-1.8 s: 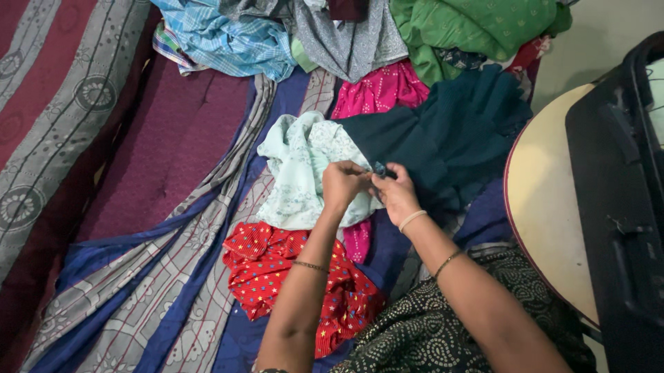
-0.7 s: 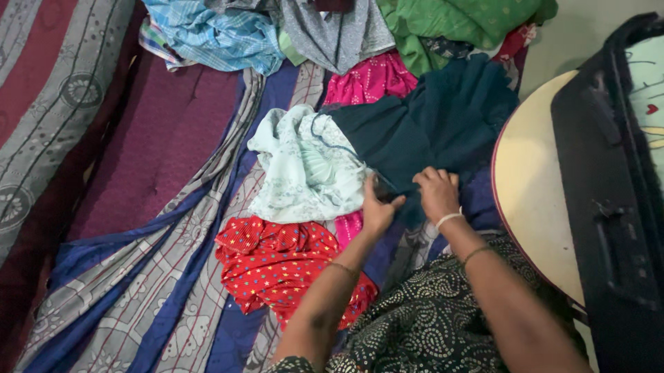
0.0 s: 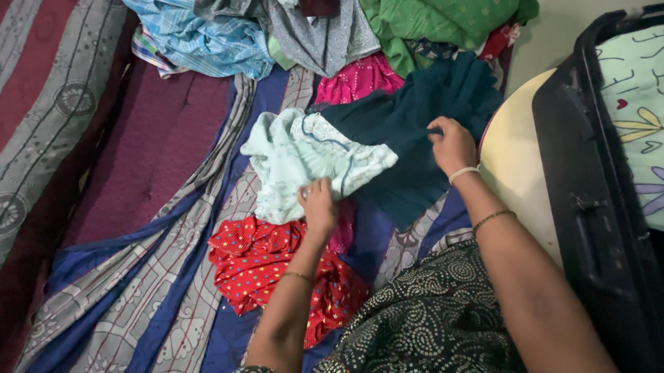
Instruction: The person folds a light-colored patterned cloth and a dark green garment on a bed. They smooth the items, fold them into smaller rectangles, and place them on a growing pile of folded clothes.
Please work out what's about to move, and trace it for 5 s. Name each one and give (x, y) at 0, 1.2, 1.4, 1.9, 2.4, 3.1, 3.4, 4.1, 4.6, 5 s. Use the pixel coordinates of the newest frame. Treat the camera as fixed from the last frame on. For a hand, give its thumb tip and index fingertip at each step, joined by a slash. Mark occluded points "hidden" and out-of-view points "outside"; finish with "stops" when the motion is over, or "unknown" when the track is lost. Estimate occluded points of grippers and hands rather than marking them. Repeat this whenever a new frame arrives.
dress with pale floral top and dark green skirt: (368, 147) (360, 149) (357, 161) (317, 149) (354, 180) (343, 189) (348, 190) (348, 190) (347, 184) (347, 185)
left hand: (335, 198)/(328, 178) (319, 185)/(328, 165) (290, 172)/(272, 169) (197, 103)/(162, 82) (332, 179)/(313, 150) (350, 208)/(351, 190) (336, 183)/(337, 180) (327, 152)/(321, 154) (280, 119)/(274, 111) (317, 176)/(309, 151)
right hand: (431, 135)/(431, 127) (358, 178)/(355, 164) (354, 149)/(347, 149) (360, 90)/(338, 81) (431, 195)/(433, 178) (373, 195)/(377, 167) (386, 202)/(388, 171) (396, 213)/(387, 193) (399, 214)/(397, 190) (386, 195)/(391, 174)

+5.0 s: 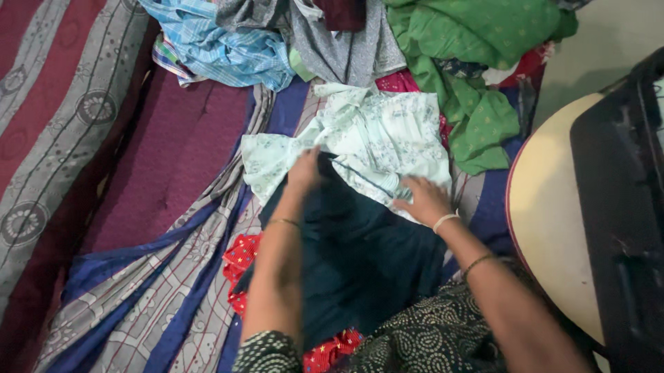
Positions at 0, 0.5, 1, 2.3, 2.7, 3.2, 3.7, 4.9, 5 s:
dress with pale floral top and dark green skirt: (355, 192) (358, 222) (351, 137) (375, 157) (375, 155) (373, 154) (376, 161) (374, 172) (373, 168)
left hand: (324, 181)/(317, 154) (345, 272)/(342, 230) (314, 177)/(316, 162) (326, 178)/(328, 174) (323, 176)/(332, 175) (321, 180)/(329, 165) (360, 231)/(357, 206) (388, 136)/(402, 136) (388, 133)/(396, 123)
right hand: (395, 205)/(401, 183) (377, 179)/(363, 171) (477, 81)/(484, 75) (373, 222)/(364, 188) (353, 233)/(345, 216) (356, 237)/(355, 228) (352, 234)/(350, 229) (404, 173)/(395, 155) (426, 145)/(414, 139)

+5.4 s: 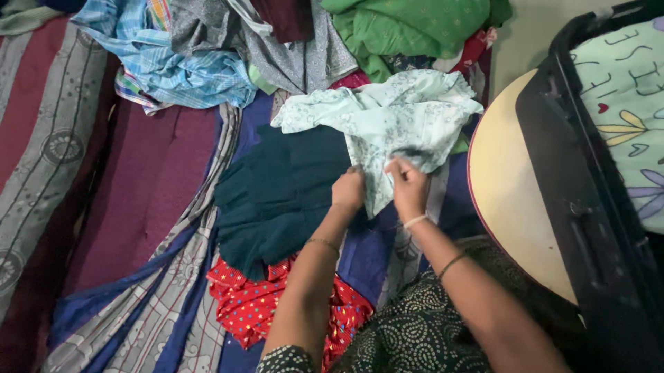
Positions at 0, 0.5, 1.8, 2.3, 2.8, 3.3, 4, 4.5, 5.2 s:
left hand: (360, 182)/(361, 176) (367, 177)/(367, 177) (360, 177)/(356, 175) (339, 146)/(342, 149) (316, 92)/(304, 73) (380, 197)/(363, 159) (359, 133)/(340, 105) (333, 152)/(335, 135) (347, 176)/(360, 178)
right hand: (390, 166)/(387, 168) (370, 188)/(372, 185) (372, 186)/(370, 187) (374, 189)/(371, 193) (386, 185)/(390, 178) (373, 152)/(381, 123) (411, 129)/(416, 112) (386, 125)/(389, 107) (338, 141)/(315, 118)

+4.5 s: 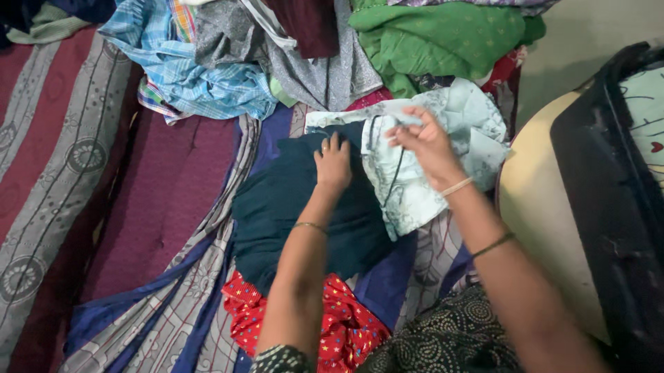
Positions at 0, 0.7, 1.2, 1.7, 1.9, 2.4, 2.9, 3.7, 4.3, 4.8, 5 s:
left hand: (344, 158)/(346, 142) (358, 184)/(371, 186) (358, 183)/(355, 194) (341, 168)/(344, 180) (329, 165)/(332, 177) (362, 174)/(366, 169) (371, 179)/(370, 170) (372, 174)/(372, 168) (378, 171)/(373, 171) (379, 173)/(380, 176) (376, 170)/(380, 172)
right hand: (401, 135)/(404, 116) (351, 149)/(327, 125) (379, 184)/(368, 161) (394, 173)/(396, 172) (409, 171)/(409, 174) (377, 165)/(366, 159) (374, 176)/(372, 172) (380, 174)/(379, 170) (382, 167)/(384, 167) (378, 175)/(389, 171) (384, 171)/(391, 171)

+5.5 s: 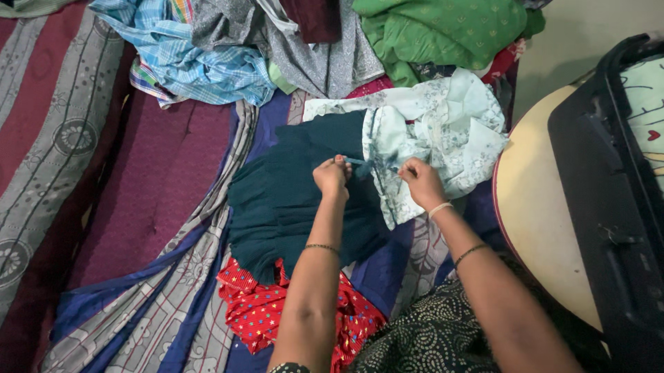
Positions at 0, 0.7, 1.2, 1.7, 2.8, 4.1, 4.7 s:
dress with pale floral top and dark green skirt: (368, 168) (369, 170) (360, 180) (397, 118) (351, 193) (370, 136) (370, 140)
left hand: (341, 155)/(346, 159) (361, 159)/(358, 158) (351, 159)/(345, 153) (279, 116)/(301, 76) (160, 95)/(117, 79) (328, 78)/(313, 10) (326, 113)/(383, 80)
right hand: (400, 172)/(403, 173) (424, 204)/(432, 196) (411, 191)/(402, 187) (506, 36)/outside (525, 198)/(485, 169) (381, 191)/(471, 56) (411, 122)/(402, 95)

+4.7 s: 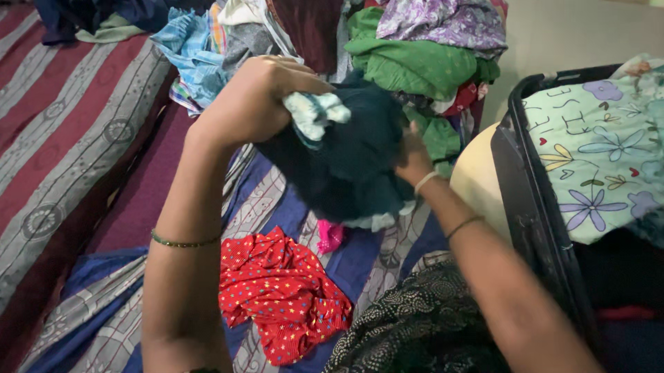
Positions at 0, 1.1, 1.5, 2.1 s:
dress with pale floral top and dark green skirt: (342, 150) (358, 201) (368, 202) (367, 201)
left hand: (298, 109)/(330, 91) (343, 199)/(350, 198) (377, 183)/(389, 170) (337, 201)/(313, 198)
right hand: (386, 151)/(378, 129) (350, 263)/(349, 241) (380, 241)/(398, 214) (356, 220)/(363, 190)

